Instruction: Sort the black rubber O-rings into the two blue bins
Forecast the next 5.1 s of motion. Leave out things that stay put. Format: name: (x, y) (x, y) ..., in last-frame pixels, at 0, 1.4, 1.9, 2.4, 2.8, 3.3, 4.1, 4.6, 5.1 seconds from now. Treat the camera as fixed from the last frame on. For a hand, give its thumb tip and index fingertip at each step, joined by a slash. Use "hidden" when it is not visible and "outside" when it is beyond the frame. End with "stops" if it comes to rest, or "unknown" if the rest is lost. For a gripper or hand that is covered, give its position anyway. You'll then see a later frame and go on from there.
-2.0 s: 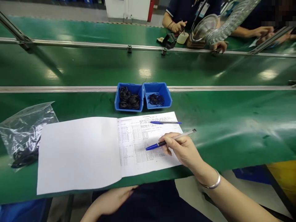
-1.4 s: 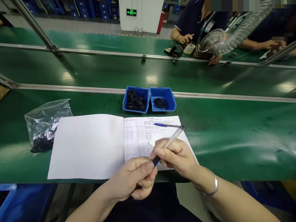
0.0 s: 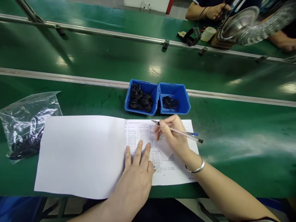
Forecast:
black pen with blue end: (186, 133) hidden hidden (175, 128) (171, 133) (182, 147) (186, 151) (189, 144) (187, 147)
blue pen cap: hidden hidden hidden (166, 127) (163, 133) (172, 133) (170, 166) (169, 175) (170, 176)
small white paper slip: (164, 148) (164, 148) (164, 148) (164, 148) (164, 148) (177, 163) (176, 158) (174, 164) (169, 156)

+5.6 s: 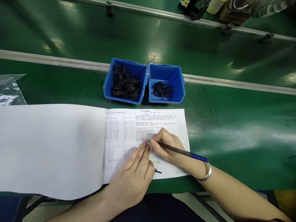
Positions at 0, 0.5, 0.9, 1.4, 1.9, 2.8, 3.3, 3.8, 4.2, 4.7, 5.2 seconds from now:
black pen with blue end: (178, 150) (176, 150) (177, 150) (182, 150) (178, 149) (185, 149) (180, 150) (181, 150) (186, 149) (182, 151) (181, 150)

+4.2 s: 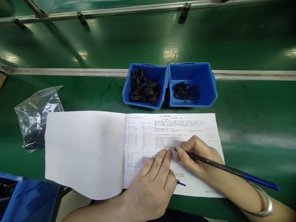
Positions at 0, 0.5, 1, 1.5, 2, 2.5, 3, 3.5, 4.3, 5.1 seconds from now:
black pen with blue end: (224, 168) (216, 169) (215, 167) (219, 167) (219, 168) (217, 168) (222, 168) (226, 168) (222, 167) (225, 168)
left hand: (168, 182)/(170, 172) (170, 182)/(170, 176) (170, 182)/(170, 176) (168, 182)/(171, 174) (170, 182)/(170, 176) (174, 183)/(171, 175) (168, 181)/(171, 175) (169, 182)/(170, 175) (171, 182)/(171, 175) (167, 181)/(170, 178)
right hand: (179, 149)/(185, 154) (176, 153)/(185, 155) (176, 152)/(186, 153) (178, 150)/(187, 154) (178, 152)/(188, 154) (178, 153)/(189, 154) (180, 149)/(189, 153) (182, 149)/(191, 154) (181, 150)/(192, 153) (181, 153)/(188, 156)

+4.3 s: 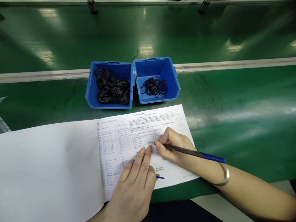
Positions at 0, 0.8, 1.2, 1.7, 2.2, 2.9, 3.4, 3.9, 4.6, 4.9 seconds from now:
black pen with blue end: (189, 152) (191, 153) (192, 156) (195, 154) (192, 152) (192, 152) (196, 151) (203, 145) (194, 152) (193, 151)
right hand: (156, 144)/(165, 145) (156, 147)/(163, 148) (158, 146)/(166, 147) (158, 143)/(165, 146) (158, 141)/(166, 145) (159, 143)/(168, 146) (160, 141)/(168, 144) (162, 138)/(172, 142) (162, 143)/(170, 145) (161, 142)/(170, 144)

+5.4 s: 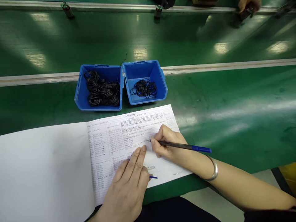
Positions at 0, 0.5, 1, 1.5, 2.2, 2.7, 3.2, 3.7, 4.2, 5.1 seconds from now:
black pen with blue end: (180, 146) (186, 147) (184, 149) (182, 148) (192, 141) (192, 158) (189, 160) (188, 162) (187, 162) (184, 159)
small white paper slip: (148, 153) (146, 152) (147, 152) (148, 151) (147, 153) (143, 151) (141, 147) (142, 147) stops
right hand: (151, 141)/(159, 142) (154, 138)/(161, 142) (153, 141)/(161, 143) (153, 140)/(161, 141) (157, 135)/(168, 138) (159, 155)/(169, 156) (156, 149)/(163, 152) (156, 154)/(165, 156) (155, 154)/(165, 155) (154, 152)/(161, 152)

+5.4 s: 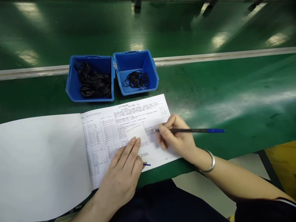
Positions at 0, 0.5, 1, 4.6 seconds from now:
black pen with blue end: (188, 131) (179, 162) (167, 183) hidden
blue pen cap: (146, 165) (138, 166) hidden hidden
small white paper slip: (137, 134) (137, 142) (137, 142) hidden
clear plastic bag of black O-rings: outside outside outside (10, 128)
left hand: (139, 164)/(139, 165) (141, 165)/(135, 168) (141, 177)/(140, 179) outside
right hand: (159, 126)/(168, 130) (164, 164)/(171, 166) (142, 191)/(135, 181) unknown

